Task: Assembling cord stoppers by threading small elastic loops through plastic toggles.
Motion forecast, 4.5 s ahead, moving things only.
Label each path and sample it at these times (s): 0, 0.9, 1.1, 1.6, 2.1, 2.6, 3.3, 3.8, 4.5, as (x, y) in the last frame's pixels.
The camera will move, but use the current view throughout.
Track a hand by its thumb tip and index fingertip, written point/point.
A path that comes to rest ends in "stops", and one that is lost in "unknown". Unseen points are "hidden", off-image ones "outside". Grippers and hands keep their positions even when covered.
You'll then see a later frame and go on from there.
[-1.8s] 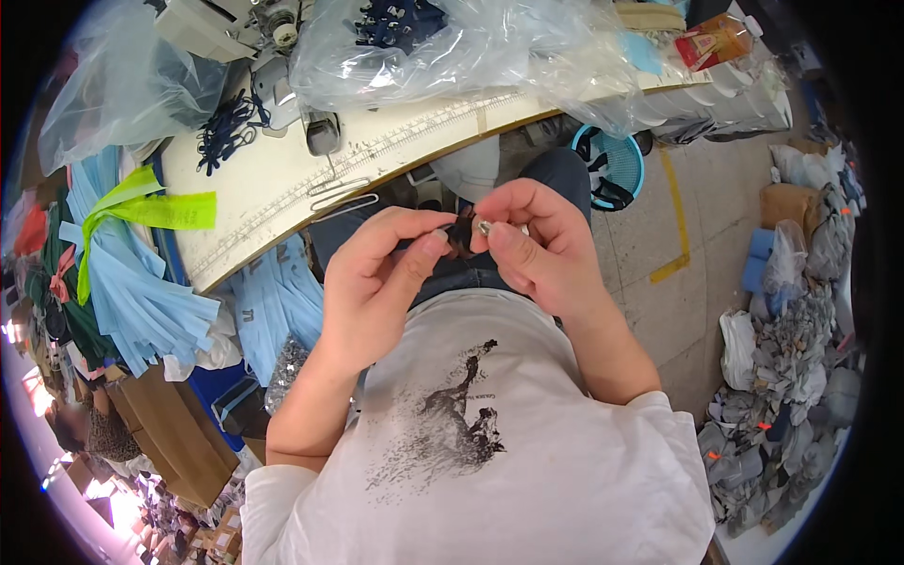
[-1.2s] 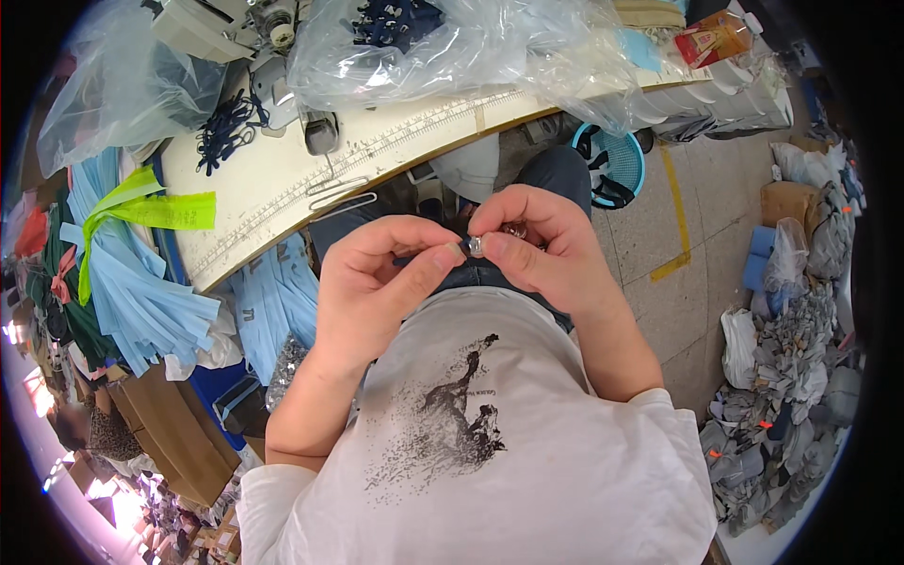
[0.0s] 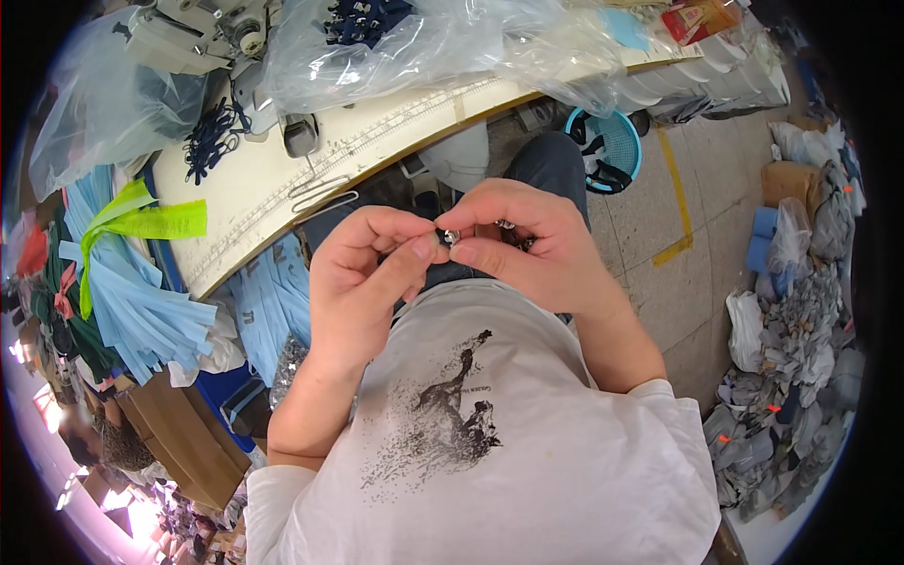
small silver toggle: (449, 237) (498, 224) (491, 225) (475, 227) (437, 239) hidden hidden (429, 232) (435, 229)
navy elastic loop: (438, 234) (491, 229) (483, 231) (463, 235) (446, 237) (461, 238) (454, 243) (439, 233) (460, 210)
handful of silver toggles: (514, 234) (553, 227) (547, 229) (529, 214) (511, 214) (526, 232) (527, 243) (506, 232) hidden
left hand: (422, 247)/(422, 226) (476, 238)/(477, 226) (470, 239)/(475, 230) (469, 247)/(471, 218) (442, 256)/(434, 232) (456, 258)/(453, 229) (454, 259)/(452, 243) (434, 245)/(423, 224) (433, 252)/(429, 223)
right hand: (463, 252)/(452, 231) (507, 241)/(502, 215) (498, 243)/(492, 214) (493, 230)/(488, 220) (479, 223)/(482, 206) (484, 249)/(486, 221) (475, 250)/(476, 226) (456, 237)/(456, 226) (491, 178)/(475, 194)

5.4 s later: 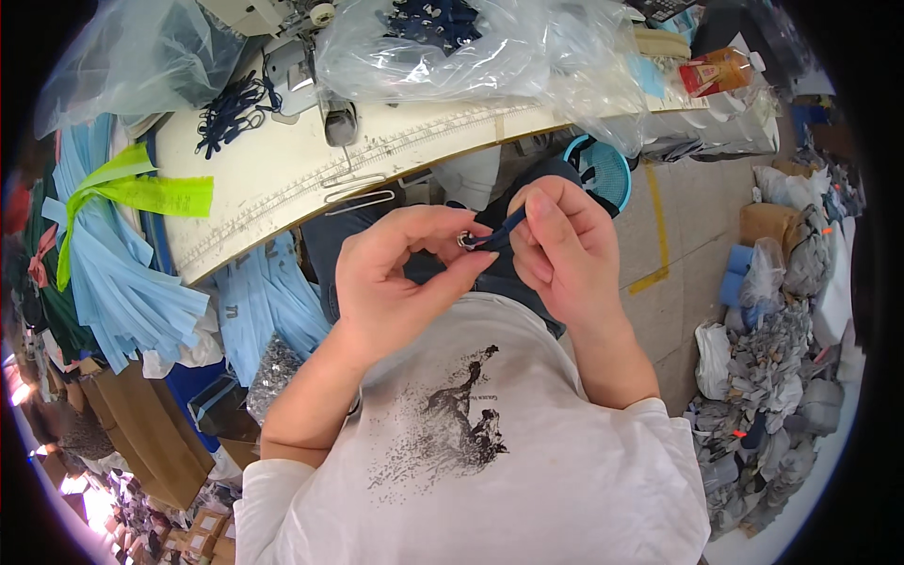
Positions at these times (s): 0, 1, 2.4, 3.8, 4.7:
small silver toggle: (465, 240) (415, 225) hidden hidden hidden
navy elastic loop: (500, 230) (447, 225) hidden hidden hidden
left hand: (470, 261)/(465, 220) (409, 266)/(404, 204) (317, 208)/(320, 182) (379, 287)/(390, 266) (489, 370)/(493, 356)
right hand: (540, 199)/(525, 218) (490, 194)/(478, 212) (525, 6)/(501, 15) (513, 347)/(495, 347) (527, 355)/(514, 349)

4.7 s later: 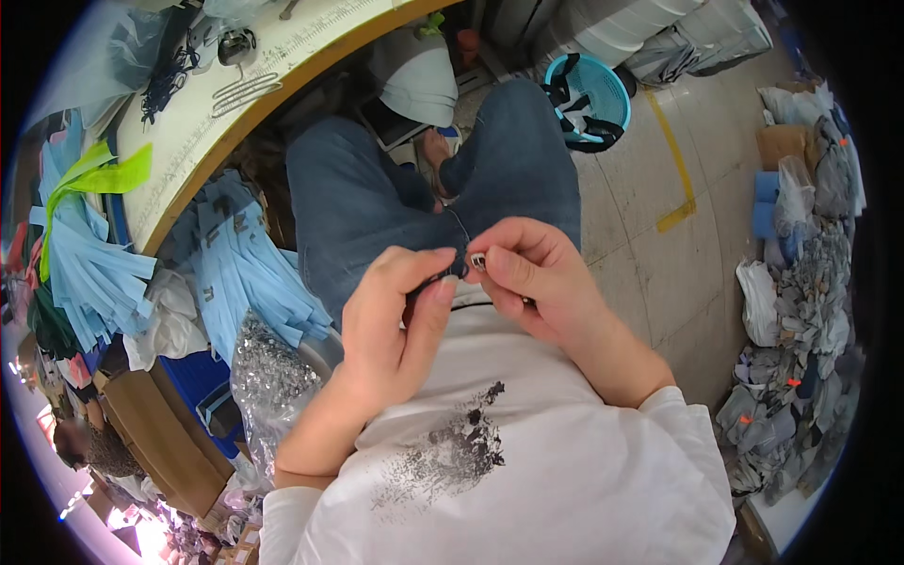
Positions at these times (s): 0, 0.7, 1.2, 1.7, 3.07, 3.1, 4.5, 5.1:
small silver toggle: (477, 260) (475, 243) (474, 207) (464, 166) (415, 197) (412, 200) (420, 198) (426, 200)
navy elastic loop: (455, 271) (464, 251) (470, 215) (459, 166) (425, 186) (423, 189) (441, 188) (441, 192)
handful of silver toggles: (527, 299) (521, 239) (524, 208) (518, 182) hidden hidden (502, 163) (513, 174)
left hand: (443, 285)/(439, 257) (451, 259)/(447, 247) (461, 220)/(459, 207) (447, 178)/(453, 162) (420, 208)/(404, 191) (418, 211)/(402, 195) (434, 214)/(438, 180) (445, 212)/(439, 185)
right hand: (498, 255)/(477, 249) (486, 254)/(484, 235) (483, 226)/(484, 204) (473, 182)/(470, 173) (443, 175)/(441, 177) (445, 174)/(443, 175) (467, 175)/(460, 152) (470, 185)/(469, 159)

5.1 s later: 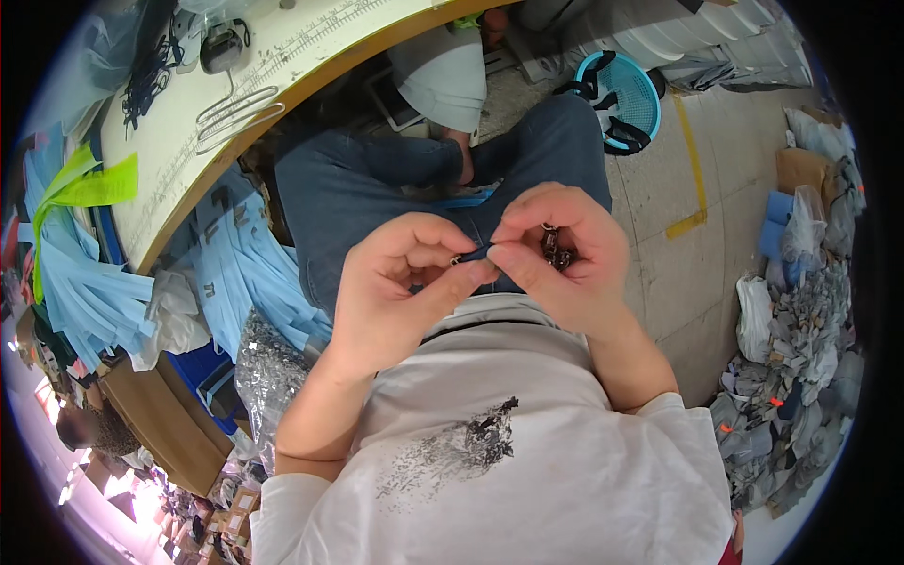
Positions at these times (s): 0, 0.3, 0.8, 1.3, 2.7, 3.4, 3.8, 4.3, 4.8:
navy elastic loop: (473, 254) (470, 253) (475, 248) (484, 237) hidden hidden hidden hidden hidden
small silver toggle: hidden hidden hidden hidden hidden (464, 241) (465, 234) (470, 224) (446, 226)
navy elastic loop: hidden hidden hidden hidden hidden hidden (303, 228) (403, 240) (437, 236)
handful of silver toggles: (555, 247) (552, 256) (542, 247) hidden (495, 169) (514, 280) (519, 278) (515, 272) (500, 271)
left hand: (475, 274)/(471, 244) (470, 271)/(469, 242) (472, 266)/(471, 241) (464, 271)/(461, 248) (173, 142)/(165, 129) (106, 110)/(106, 105) (292, 240)/(297, 213) (402, 253)/(403, 228) (421, 250)/(419, 238)
right hand: (505, 249)/(509, 224) (499, 254)/(504, 227) (494, 249)/(496, 227) (514, 213)/(505, 214) (462, 116)/(445, 104) (479, 233)/(452, 235) (487, 224)/(459, 220) (492, 214)/(476, 216) (472, 212)/(455, 213)

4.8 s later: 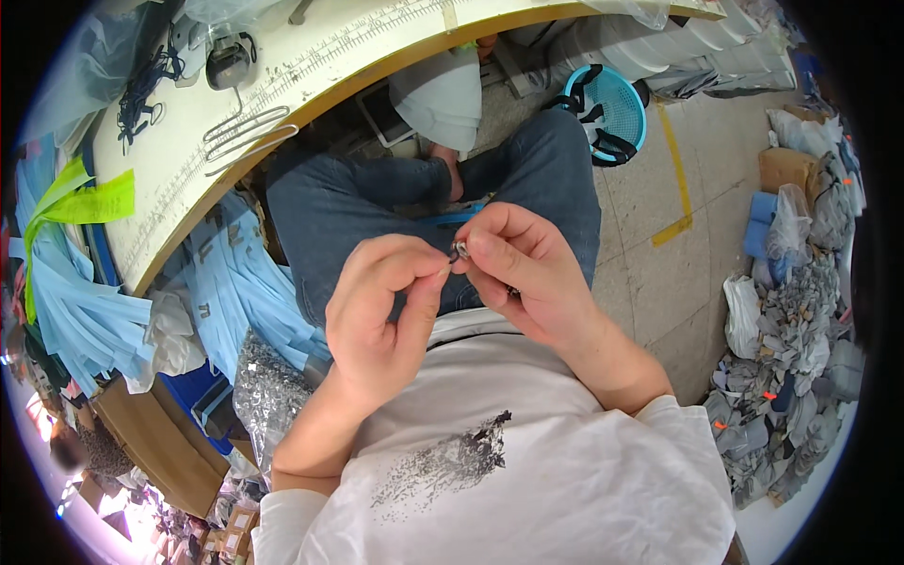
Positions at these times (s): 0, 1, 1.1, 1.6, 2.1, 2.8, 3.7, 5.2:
small silver toggle: (460, 249) (456, 259) (456, 257) (446, 264) hidden hidden (475, 253) hidden
navy elastic loop: (452, 258) (463, 256) (447, 264) (446, 261) (464, 253) (464, 255) (492, 224) hidden
handful of silver toggles: (513, 291) (513, 258) (514, 258) (520, 255) (527, 253) (526, 256) hidden hidden
left hand: (435, 272)/(436, 261) (443, 269)/(431, 256) (447, 271)/(439, 255) (444, 273)/(440, 258) (452, 281)/(450, 252) (450, 278)/(447, 258) (462, 286)/(463, 237) unknown
right hand: (486, 236)/(468, 236) (471, 268)/(463, 252) (476, 263)/(468, 252) (486, 234)/(481, 221) (483, 258)/(484, 223) (476, 264)/(476, 243) (523, 203)/(515, 207) unknown

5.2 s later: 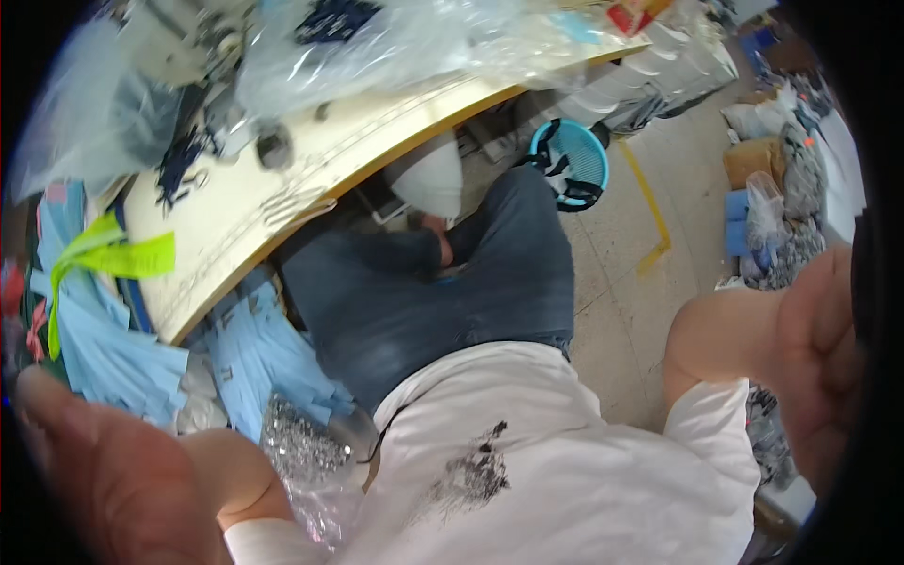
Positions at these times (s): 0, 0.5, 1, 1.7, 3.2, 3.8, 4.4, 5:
small silver toggle: hidden hidden hidden hidden hidden (496, 290) (497, 290) (479, 306)
navy elastic loop: hidden hidden hidden hidden hidden hidden (393, 313) (448, 320)
handful of silver toggles: hidden hidden hidden hidden hidden (536, 315) (537, 317) (511, 289)

